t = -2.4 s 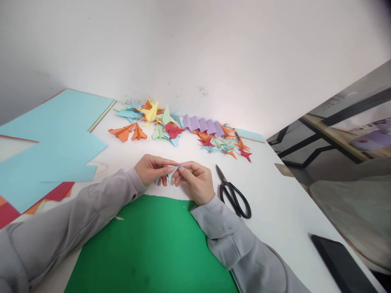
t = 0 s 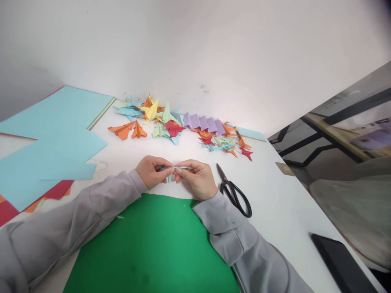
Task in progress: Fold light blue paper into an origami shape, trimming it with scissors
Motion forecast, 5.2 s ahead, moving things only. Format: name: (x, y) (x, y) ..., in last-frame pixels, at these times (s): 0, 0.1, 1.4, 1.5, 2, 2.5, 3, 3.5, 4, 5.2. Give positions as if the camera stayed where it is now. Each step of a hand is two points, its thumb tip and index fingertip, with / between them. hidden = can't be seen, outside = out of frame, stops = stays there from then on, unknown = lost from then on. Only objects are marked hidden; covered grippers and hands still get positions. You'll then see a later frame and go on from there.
right hand: (175, 170)/(175, 168) (174, 171)/(174, 168) (173, 177)/(171, 176) (173, 176)/(172, 176) (171, 177)/(172, 178) (170, 178)/(172, 177) (174, 176)/(174, 174) (172, 176)/(173, 177) (175, 177)/(174, 170) (176, 173)/(174, 175)

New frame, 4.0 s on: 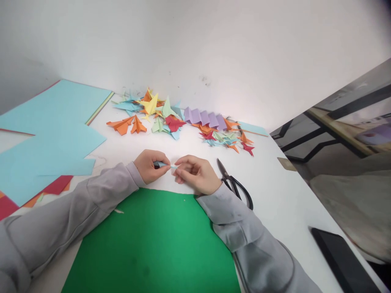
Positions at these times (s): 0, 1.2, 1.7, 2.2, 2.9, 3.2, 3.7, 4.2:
left hand: (169, 165)/(170, 170) (169, 166)/(170, 171) (169, 164)/(170, 168) (170, 167)/(171, 171) (172, 165)/(174, 165) (173, 168)/(175, 169) (176, 168)/(172, 168) (176, 172)/(174, 170)
right hand: (175, 172)/(174, 165) (176, 168)/(174, 170) (175, 170)/(174, 165) (174, 170)/(171, 174) (176, 169)/(174, 166) (177, 169)/(174, 173) stops

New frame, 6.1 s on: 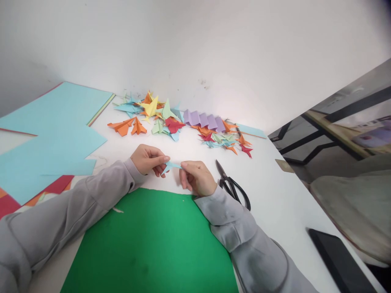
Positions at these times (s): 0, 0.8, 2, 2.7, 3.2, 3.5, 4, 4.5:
small light blue folded origami paper: (171, 165) (172, 164) (171, 172) (183, 155) (175, 161) (175, 164) (178, 156) (173, 164)
left hand: (177, 160)/(167, 165) (176, 159)/(165, 164) (176, 170)/(173, 170) (175, 162)/(175, 158) (178, 166)/(173, 163) (178, 164)/(171, 169) (171, 148)/(170, 159) (174, 159)/(168, 164)
right hand: (180, 161)/(182, 182) (184, 158)/(181, 177) (170, 170)/(170, 180) (182, 155)/(179, 167) (173, 161)/(172, 170) (174, 162)/(178, 169) (175, 158)/(179, 163) (171, 162)/(175, 169)

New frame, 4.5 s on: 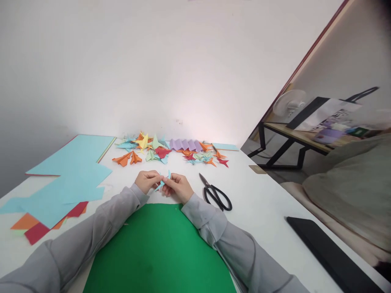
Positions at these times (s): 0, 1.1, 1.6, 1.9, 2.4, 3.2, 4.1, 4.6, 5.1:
small light blue folded origami paper: (165, 181) (161, 175) (162, 177) (162, 176) (162, 175) (162, 177) (161, 175) (160, 173) (162, 177)
left hand: (165, 176)/(162, 182) (166, 176)/(159, 177) (166, 178)/(160, 178) (166, 177)/(160, 177) (166, 176)/(159, 177) (166, 178)/(160, 177) (166, 177)/(160, 176) (165, 175)/(158, 174) (166, 179)/(161, 177)
right hand: (163, 178)/(168, 185) (172, 174)/(176, 171) (170, 177)/(174, 174) (170, 177)/(174, 174) (172, 175)/(174, 174) (171, 175)/(174, 177) (170, 176)/(173, 177) (172, 175)/(174, 178) (169, 178)/(169, 179)

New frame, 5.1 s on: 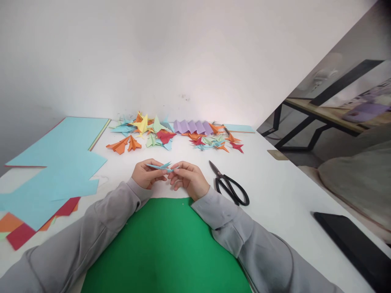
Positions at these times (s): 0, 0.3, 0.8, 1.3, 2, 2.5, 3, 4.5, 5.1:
right hand: (173, 170)/(173, 170) (170, 172)/(173, 172) (170, 175)/(172, 175) (171, 172)/(171, 174) (173, 167)/(173, 172) (174, 167)/(176, 171) (172, 167)/(178, 172) (174, 169)/(176, 162) (178, 163)/(178, 164)

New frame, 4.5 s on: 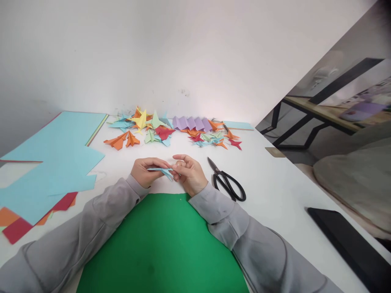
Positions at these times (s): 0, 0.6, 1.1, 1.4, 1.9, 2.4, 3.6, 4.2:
small light blue folded origami paper: (164, 171) (160, 162) stops
left hand: (172, 172)/(168, 169) (165, 164)/(160, 160) (167, 167)/(163, 162) stops
right hand: (172, 164)/(175, 158) (177, 159)/(176, 160) (172, 165)/(174, 162) (177, 158)/(176, 159) (170, 166)/(170, 160) (168, 167)/(170, 164) (173, 161)/(173, 165) (179, 157)/(181, 162)

